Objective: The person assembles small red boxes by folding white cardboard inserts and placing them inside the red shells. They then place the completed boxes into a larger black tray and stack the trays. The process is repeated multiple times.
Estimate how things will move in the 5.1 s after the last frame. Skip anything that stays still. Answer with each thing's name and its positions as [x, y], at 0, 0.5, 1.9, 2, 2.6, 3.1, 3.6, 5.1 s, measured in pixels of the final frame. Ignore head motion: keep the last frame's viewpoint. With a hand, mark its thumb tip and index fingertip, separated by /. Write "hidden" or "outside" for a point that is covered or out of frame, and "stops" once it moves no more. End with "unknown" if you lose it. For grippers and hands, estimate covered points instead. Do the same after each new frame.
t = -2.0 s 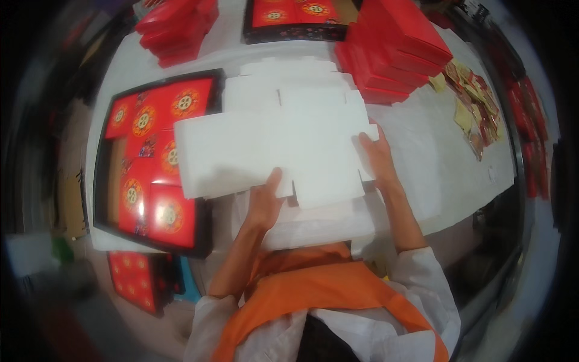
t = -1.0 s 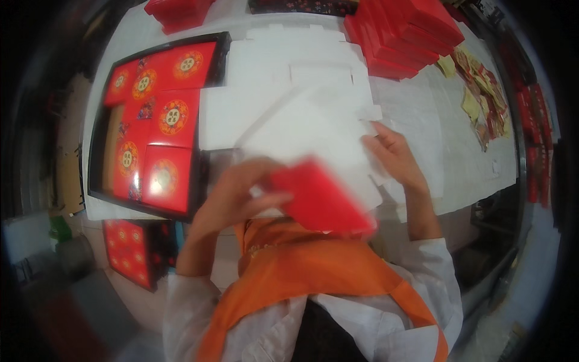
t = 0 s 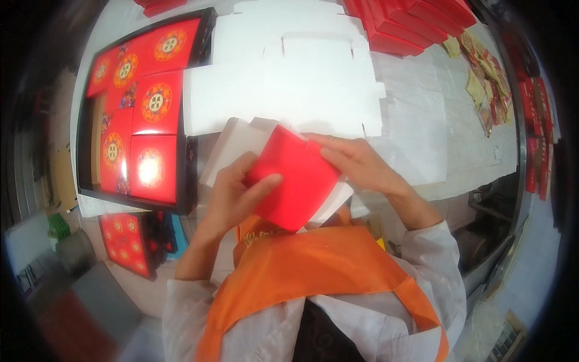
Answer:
red folding cardboard box: [291, 176] [290, 185] [277, 180] [281, 180] [295, 194] [298, 204] [297, 203] [300, 208]
left hand: [277, 177]/[267, 172] [286, 183]/[284, 170] [275, 170]/[273, 157] [284, 175]/[284, 158] [262, 184]/[260, 169] [274, 197]/[255, 191] [277, 183]/[274, 174] [280, 195]/[278, 195]
right hand: [324, 152]/[306, 138] [321, 167]/[301, 150] [319, 186]/[301, 156] [319, 177]/[305, 131] [332, 166]/[320, 151] [337, 174]/[341, 171] [331, 165]/[323, 164] [319, 186]/[313, 186]

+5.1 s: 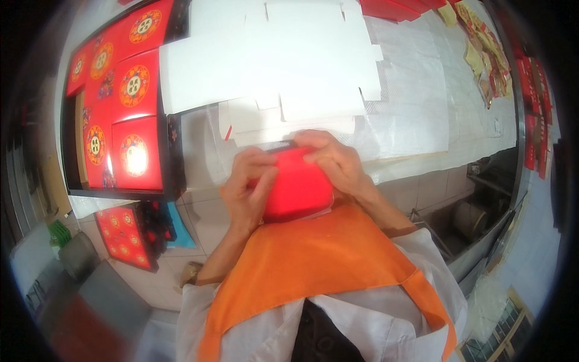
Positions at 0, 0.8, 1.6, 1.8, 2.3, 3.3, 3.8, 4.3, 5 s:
red folding cardboard box: [295, 184] [292, 181] [239, 82] [245, 82] [265, 83] [287, 104] [304, 134] [301, 197] [304, 191]
silver foil snack packet: hidden hidden [487, 97] [480, 83] [477, 106] [341, 88] hidden hidden hidden
left hand: [272, 171]/[269, 172] [253, 171]/[248, 170] [210, 85]/[198, 76] [212, 84]/[201, 79] [243, 96]/[192, 76] [277, 125]/[225, 94] [293, 187]/[261, 148] [260, 182]/[263, 179] [283, 171]/[274, 162]
right hand: [314, 159]/[308, 159] [321, 153]/[307, 145] [469, 72]/[484, 75] [468, 82]/[485, 84] [485, 116]/[485, 112] [357, 102]/[347, 105] [355, 119]/[350, 95] [327, 168]/[327, 166] [333, 161]/[333, 151]

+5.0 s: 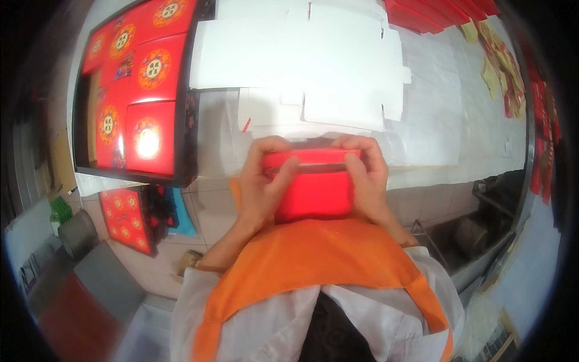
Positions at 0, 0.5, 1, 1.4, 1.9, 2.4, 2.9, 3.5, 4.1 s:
red folding cardboard box: [312, 185] [311, 186] [316, 159] [185, 140] [75, 114] [79, 97] [75, 98] [79, 94] [84, 99]
left hand: [292, 162]/[284, 151] [281, 165]/[278, 174] [252, 194]/[302, 155] [199, 199]/[217, 103] [87, 119]/[78, 104] [94, 109]/[80, 92] [97, 111]/[80, 91] [99, 104]/[82, 91] [95, 109]/[81, 112]
right hand: [344, 158]/[345, 147] [343, 160]/[342, 162] [370, 95]/[366, 99] [319, 23]/[302, 11] [334, 44]/[329, 36] [335, 48]/[329, 41] [336, 50]/[328, 46] [333, 49]/[326, 45] [317, 54]/[311, 49]

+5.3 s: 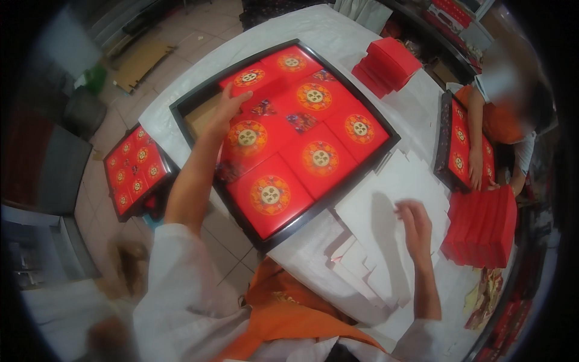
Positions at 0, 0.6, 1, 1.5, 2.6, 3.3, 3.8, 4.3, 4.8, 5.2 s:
red folding cardboard box: [385, 235] [385, 235] [385, 235] [385, 235] [368, 242] [382, 245] [346, 276] [335, 290] stops
left hand: [251, 93]/[232, 85] [249, 94]/[240, 91] [247, 95]/[247, 104] [242, 100]/[227, 86] [339, 204]/[344, 182] [361, 217]/[365, 200] [356, 273]/[346, 263] [342, 290]/[340, 281] [348, 286]/[346, 279] [350, 283]/[350, 275]
right hand: [405, 209]/[400, 204] [286, 90]/[286, 78] [287, 88]/[286, 83] [327, 89]/[329, 76] [418, 274]/[420, 267] [425, 276]/[430, 267] [390, 280]/[386, 267] [378, 286]/[368, 272] [371, 288]/[363, 272] [373, 285]/[362, 269]

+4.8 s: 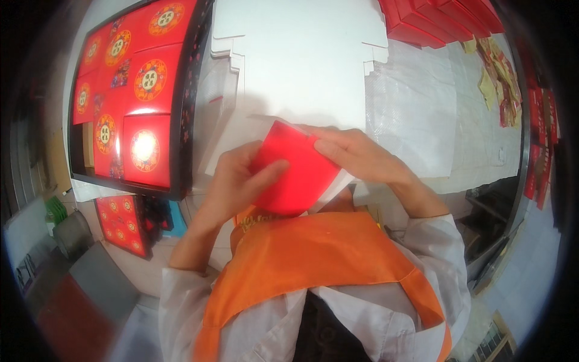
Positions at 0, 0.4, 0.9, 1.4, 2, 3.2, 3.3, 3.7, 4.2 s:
red folding cardboard box: [291, 168] [291, 166] [290, 168] [286, 160] [288, 171] [306, 189] stops
left hand: [284, 163]/[282, 153] [284, 158]/[282, 146] [281, 160]/[280, 151] [273, 146]/[272, 135] [292, 164]/[291, 146] [279, 172]/[256, 156] [284, 172]/[265, 154] [278, 169]/[278, 164] [265, 172]/[255, 170]
right hand: [319, 144]/[300, 130] [317, 140]/[294, 127] [316, 156]/[295, 128] [325, 154]/[301, 131] [316, 169]/[297, 120] [344, 157]/[349, 146] [343, 156]/[345, 146] [338, 153]/[331, 153] [335, 166]/[327, 149]

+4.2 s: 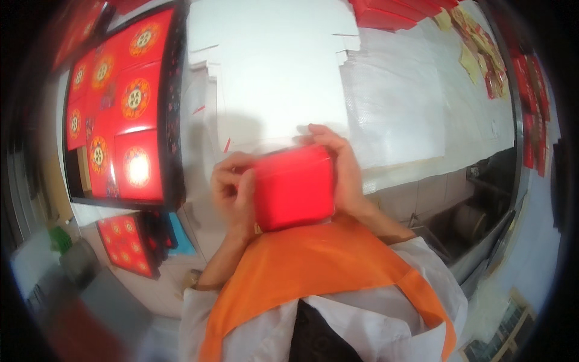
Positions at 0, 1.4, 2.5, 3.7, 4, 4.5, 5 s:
red folding cardboard box: [293, 187] [259, 113] [290, 125] [284, 129] [300, 165] [294, 200] [290, 199]
yellow snack packet: [470, 62] [463, 77] [285, 62] [289, 114] [290, 132] [282, 187] hidden
left hand: [254, 172]/[244, 172] [224, 113]/[198, 91] [259, 144]/[241, 149] [252, 155]/[233, 144] [276, 192]/[254, 157] [251, 185]/[254, 183] [265, 188]/[249, 177]
right hand: [323, 157]/[312, 142] [465, 72]/[462, 62] [300, 47]/[301, 44] [315, 78]/[301, 68] [322, 128]/[315, 105] [314, 171]/[314, 177] [318, 177]/[323, 158]

